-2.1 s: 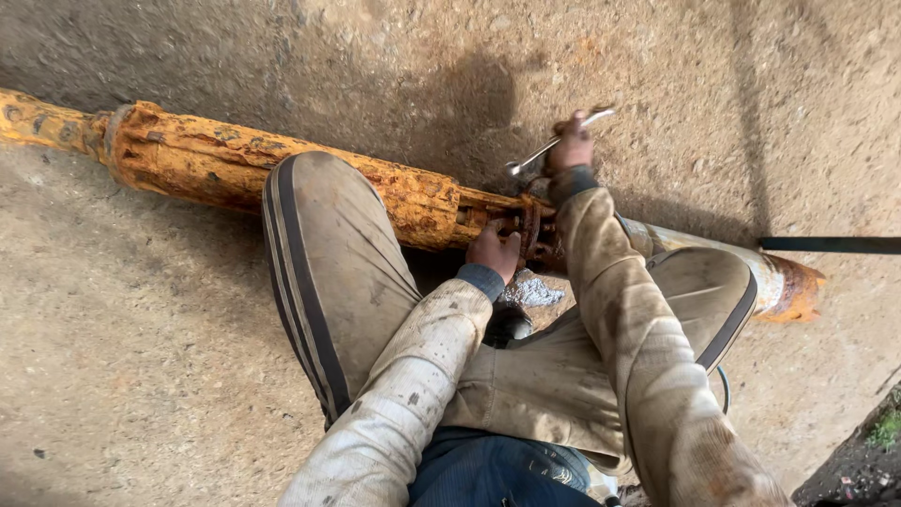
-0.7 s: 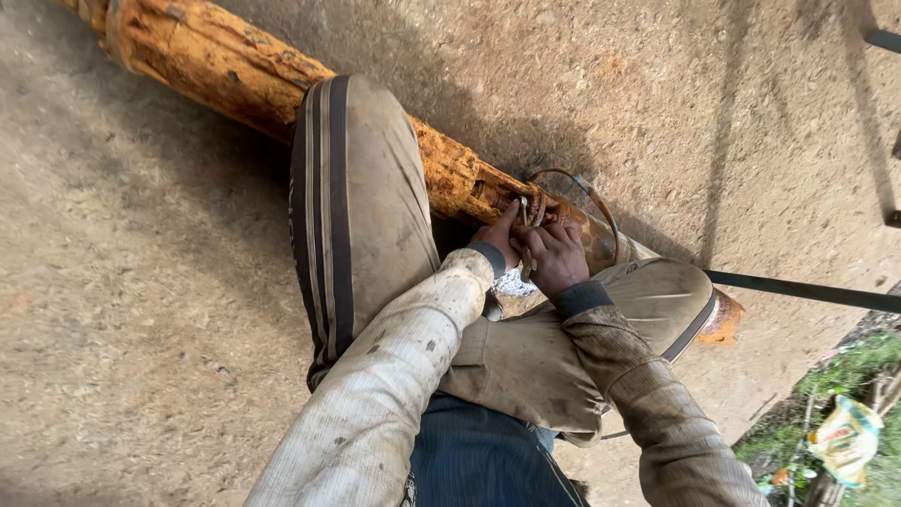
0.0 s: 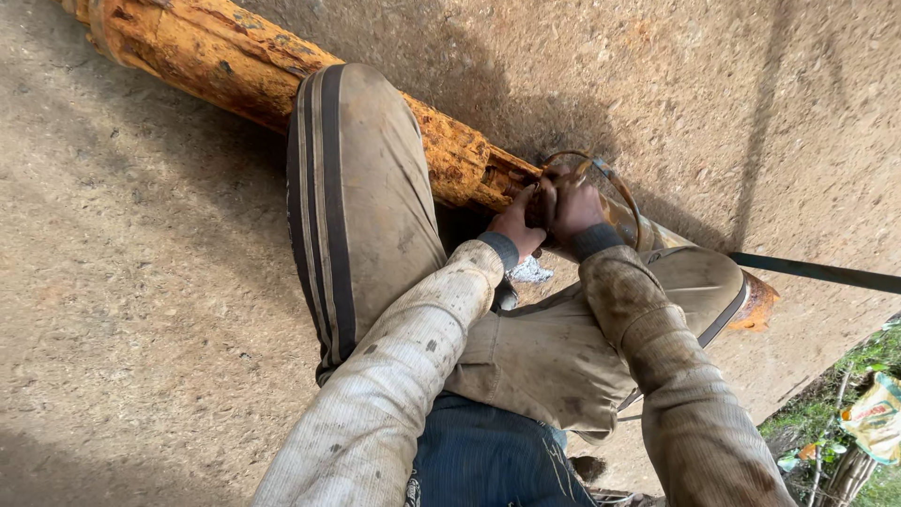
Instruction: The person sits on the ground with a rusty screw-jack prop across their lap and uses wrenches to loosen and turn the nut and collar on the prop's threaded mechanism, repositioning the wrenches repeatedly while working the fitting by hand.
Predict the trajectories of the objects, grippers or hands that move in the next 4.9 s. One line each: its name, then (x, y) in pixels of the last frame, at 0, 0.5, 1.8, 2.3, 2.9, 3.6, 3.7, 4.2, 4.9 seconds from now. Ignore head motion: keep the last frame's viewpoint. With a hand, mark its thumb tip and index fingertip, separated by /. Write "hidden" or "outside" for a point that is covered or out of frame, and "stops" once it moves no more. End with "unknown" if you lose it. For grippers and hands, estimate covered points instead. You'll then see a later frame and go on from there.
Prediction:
steel combination wrench: (543, 201) (567, 103) (563, 137) (665, 179) (614, 203) (605, 215) (594, 214) (542, 230) (575, 126)
left hand: (542, 233)/(531, 182) (525, 201)/(500, 159) (530, 232)/(523, 188) (537, 198)/(524, 182) (538, 195)/(524, 199) (534, 184)/(520, 198) (530, 183)/(519, 198) (532, 234)/(524, 189) (537, 225)/(518, 185)
right hand: (544, 175)/(547, 172) (575, 75)/(546, 96) (550, 125)/(547, 151) (675, 163)/(644, 172) (600, 206)/(594, 202) (593, 209)/(594, 200) (580, 210)/(584, 202) (542, 242)/(536, 218) (573, 90)/(551, 106)

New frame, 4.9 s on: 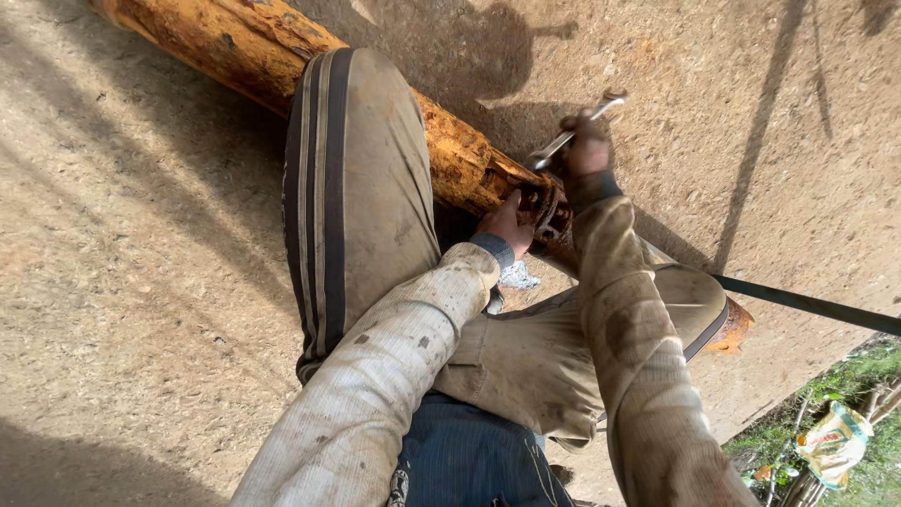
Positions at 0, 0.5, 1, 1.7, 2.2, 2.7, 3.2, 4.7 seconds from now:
steel combination wrench: (577, 131) (651, 250) (553, 213) (578, 144) (589, 240) (604, 254) (601, 240) (622, 250)
left hand: (530, 226)/(515, 185) (530, 203)/(516, 205) (500, 215)/(505, 176) (527, 233)/(518, 190) (536, 196)/(526, 200) (535, 192)/(516, 212) (531, 184)/(509, 210) (543, 135)/(506, 118)
right hand: (580, 95)/(556, 109) (664, 247)/(630, 248) (546, 219)/(554, 201) (571, 116)/(563, 144) (599, 251)/(585, 222) (599, 262)/(601, 246) (599, 238)/(591, 237) (629, 245)/(616, 242)

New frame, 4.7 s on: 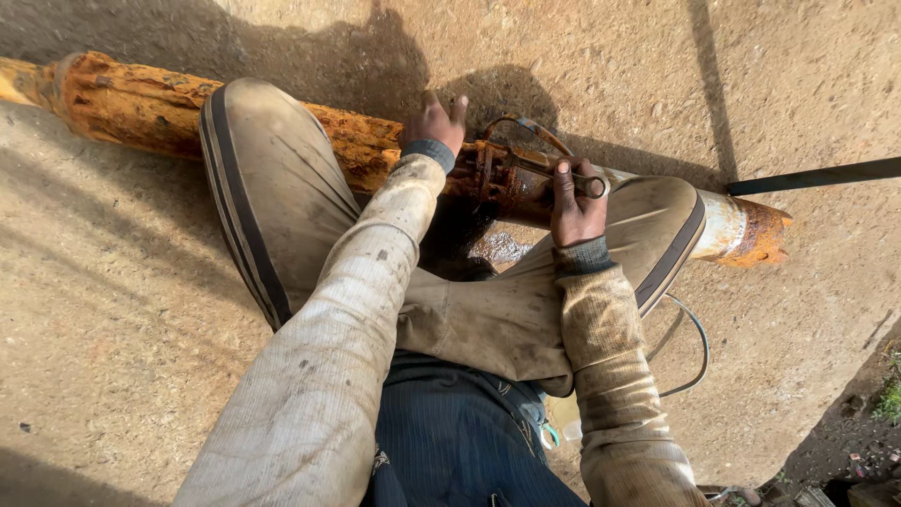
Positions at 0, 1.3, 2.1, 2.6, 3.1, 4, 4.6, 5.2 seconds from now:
steel combination wrench: (560, 175) (494, 259) (485, 195) (484, 220) (505, 205) (489, 188) (479, 174) (467, 157)
long rusty orange cylindrical prop: (366, 151) (364, 221) (373, 206) (358, 208) (356, 202) (354, 205) stops
left hand: (461, 101)/(429, 102) (434, 240)/(439, 236) (454, 202)/(455, 201) (470, 233)/(460, 197) (496, 221)/(458, 209) (486, 200)/(452, 204) (487, 195)/(450, 201) (475, 225)/(444, 216)
right hand: (563, 166)/(553, 169) (486, 249)/(503, 262) (481, 173)/(479, 189) (488, 195)/(487, 211) (453, 301)/(487, 274) (405, 364)/(353, 331) (469, 135)/(471, 87) (463, 127)/(467, 152)

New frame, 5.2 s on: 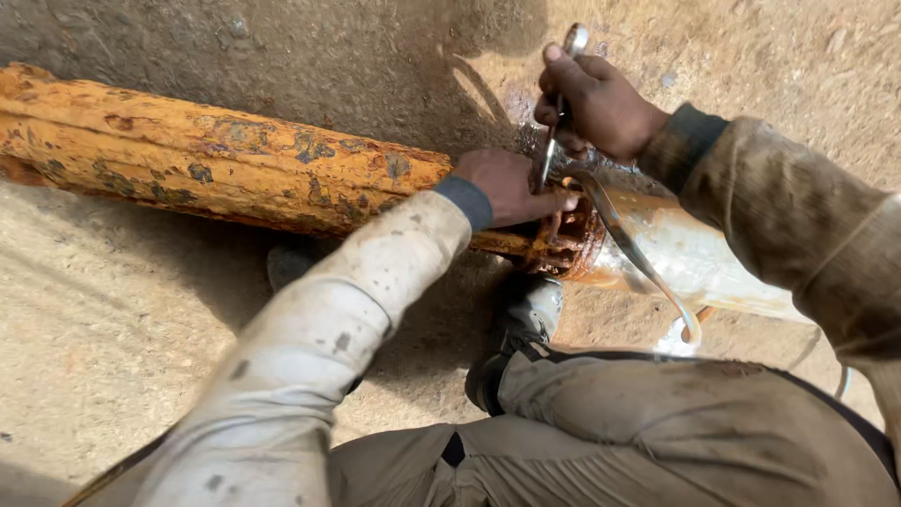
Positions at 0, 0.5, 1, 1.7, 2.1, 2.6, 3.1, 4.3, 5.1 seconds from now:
steel combination wrench: (558, 110) (589, 91) (614, 224) (609, 140) (588, 104) (623, 153) (623, 121) (610, 102) (593, 116)
long rusty orange cylindrical prop: (387, 186) (409, 213) (415, 213) (405, 214) (422, 207) (421, 219) (418, 221) (420, 195) (411, 188)
left hand: (560, 211)/(510, 196) (496, 249)/(541, 162) (502, 245)/(512, 190) (494, 246)/(510, 180) (498, 244)/(526, 165) (503, 245)/(522, 175) (502, 246)/(518, 182) (504, 251)/(536, 173) (499, 248)/(520, 180)
right hand: (558, 60)/(555, 103) (601, 31)/(623, 72) (636, 262)/(642, 234) (597, 112)/(598, 123) (583, 39)/(581, 77) (652, 117)/(637, 130) (613, 70)/(611, 81) (646, 24)/(646, 24) (609, 54)/(633, 42)

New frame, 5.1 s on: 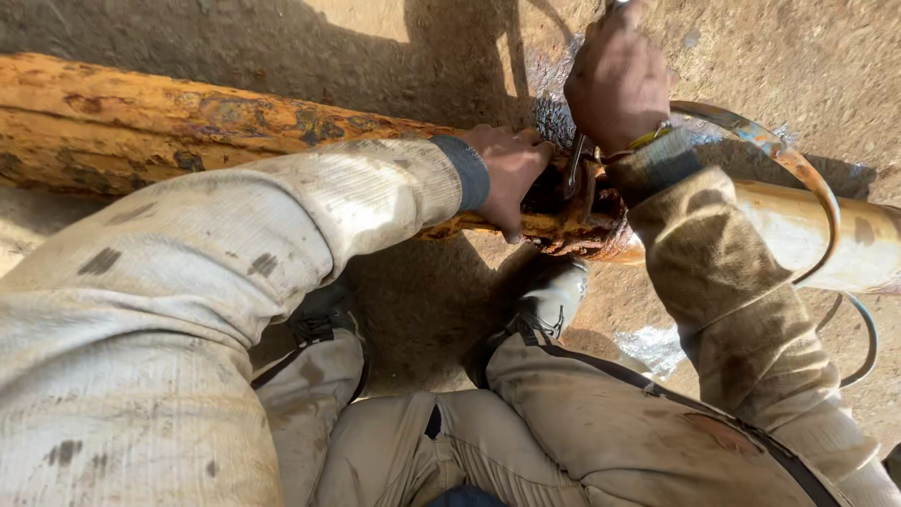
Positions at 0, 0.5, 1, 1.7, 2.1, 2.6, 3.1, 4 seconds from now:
steel combination wrench: (593, 99) (669, 235) (619, 101) (681, 198) (665, 137) (621, 104) (703, 45) (641, 125)
long rusty orange cylindrical prop: (408, 183) (438, 194) (435, 186) (433, 219) (430, 202) (416, 186) (406, 158) (402, 161)
left hand: (507, 241)/(522, 169) (523, 251)/(548, 170) (517, 244)/(544, 161) (519, 249)/(549, 163) (518, 243)/(538, 171) (519, 247)/(538, 163) (516, 253)/(548, 152) (525, 255)/(548, 160)
right hand: (608, 33)/(632, 20) (704, 212)/(717, 198) (639, 34)/(634, 40) (718, 161)/(716, 149) (682, 81)/(670, 78) outside/(649, 38) outside (694, 48)/(645, 82)

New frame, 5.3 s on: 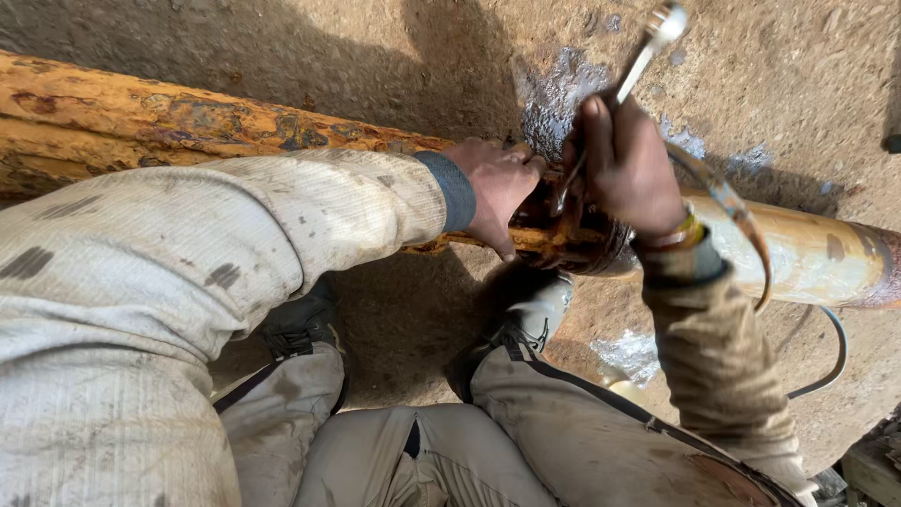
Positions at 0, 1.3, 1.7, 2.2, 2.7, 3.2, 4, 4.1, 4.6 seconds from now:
steel combination wrench: (614, 107) (676, 194) (600, 267) (692, 191) (631, 144) (650, 256) (681, 242) (630, 281) (562, 105)
right hand: (600, 118)/(590, 137) (686, 189)/(662, 187) (577, 235)/(576, 226) (684, 192)/(662, 183) (584, 137)/(579, 152) (626, 233)/(619, 226) (662, 228)/(654, 217) (612, 265)/(615, 247) (549, 99)/(563, 115)

